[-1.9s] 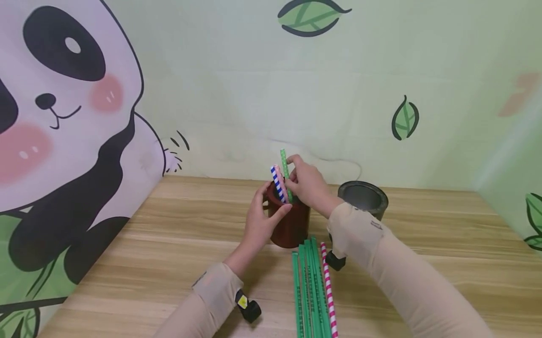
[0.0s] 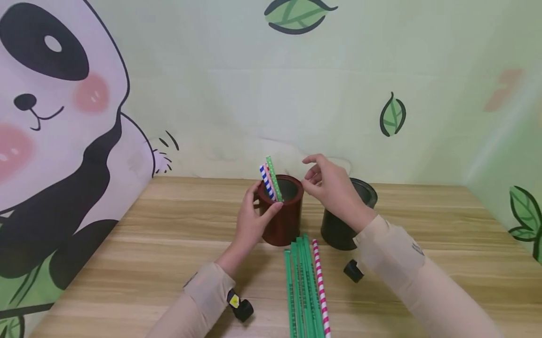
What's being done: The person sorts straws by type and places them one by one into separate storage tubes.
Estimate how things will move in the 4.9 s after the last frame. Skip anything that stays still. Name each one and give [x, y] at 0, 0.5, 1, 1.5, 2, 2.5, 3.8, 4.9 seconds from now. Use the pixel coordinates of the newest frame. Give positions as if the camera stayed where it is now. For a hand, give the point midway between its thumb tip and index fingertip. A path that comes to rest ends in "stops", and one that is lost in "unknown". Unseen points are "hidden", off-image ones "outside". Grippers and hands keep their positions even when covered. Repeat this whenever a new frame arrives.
pink and white striped straw: [321, 287] [321, 287] [321, 287] [321, 287] [321, 287] [322, 287] [333, 287] [336, 216]
right hand: [298, 172] [309, 193] [310, 219] [310, 228] [311, 241] [310, 247] [312, 247] [321, 178]

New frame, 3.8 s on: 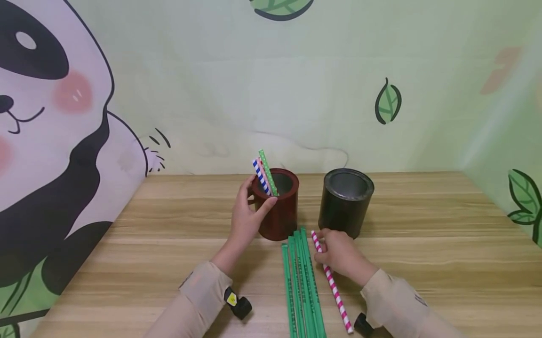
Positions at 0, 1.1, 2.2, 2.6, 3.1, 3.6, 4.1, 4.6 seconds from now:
pink and white striped straw: [331, 281] [330, 211] [291, 151] [281, 163] [269, 172] stops
right hand: [309, 241] [315, 171] [289, 128] [276, 147] [264, 164] [265, 166] [270, 164] [276, 161]

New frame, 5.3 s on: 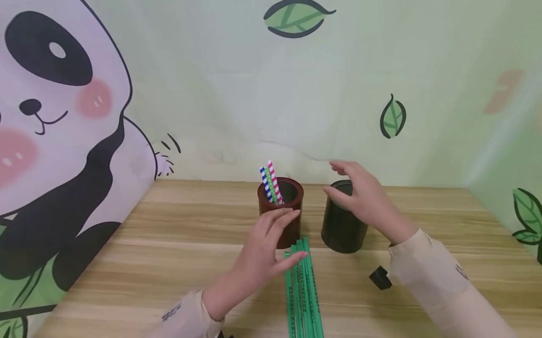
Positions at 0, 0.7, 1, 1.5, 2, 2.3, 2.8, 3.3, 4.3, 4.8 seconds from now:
green wrapped straw: [289, 298] [289, 298] [289, 298] [289, 299] [278, 298] [276, 297] [275, 287] [295, 244] [326, 163] [340, 180]
left hand: [297, 227] [291, 255] [286, 261] [285, 261] [280, 261] [278, 261] [278, 247] [287, 202] [311, 151] [333, 170]
right hand: [320, 176] [352, 188] [354, 188] [353, 190] [353, 190] [350, 191] stops

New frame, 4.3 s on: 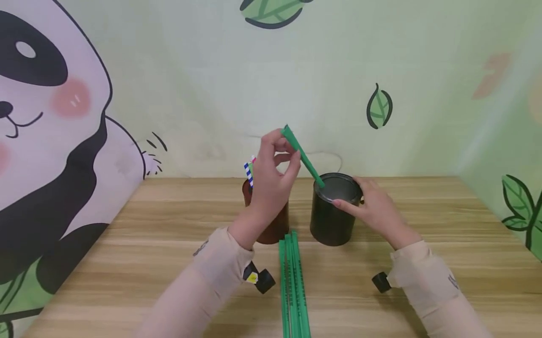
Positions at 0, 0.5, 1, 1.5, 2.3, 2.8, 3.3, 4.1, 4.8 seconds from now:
green wrapped straw: [304, 158] [323, 174] [329, 180] [358, 185] stops
left hand: [290, 146] [316, 164] [322, 174] [313, 176] [287, 213] [278, 240] [277, 257] [279, 260] [274, 260]

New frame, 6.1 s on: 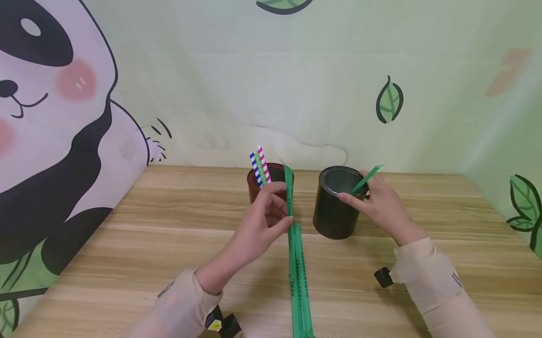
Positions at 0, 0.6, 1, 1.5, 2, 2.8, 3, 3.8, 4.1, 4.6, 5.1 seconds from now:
green wrapped straw: [290, 223] [304, 170] [314, 148] [327, 154] [341, 162] [360, 174] [358, 167] stops
left hand: [287, 201] [299, 163] [307, 145] [321, 149] [333, 164] [340, 173] [339, 172] [321, 168] [313, 177] [299, 195] [292, 213]

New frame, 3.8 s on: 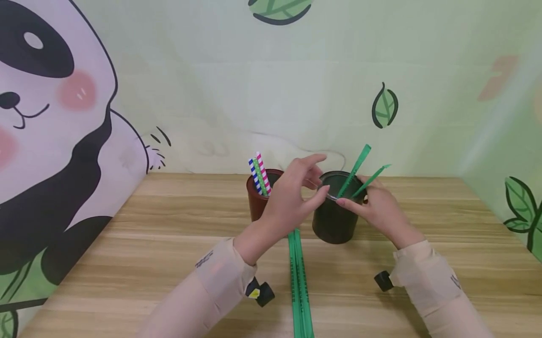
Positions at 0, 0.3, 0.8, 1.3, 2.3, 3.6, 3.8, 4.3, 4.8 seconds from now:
left hand: [320, 172] [312, 181] [299, 199] [291, 218] [288, 247] [289, 254] [286, 254] stops

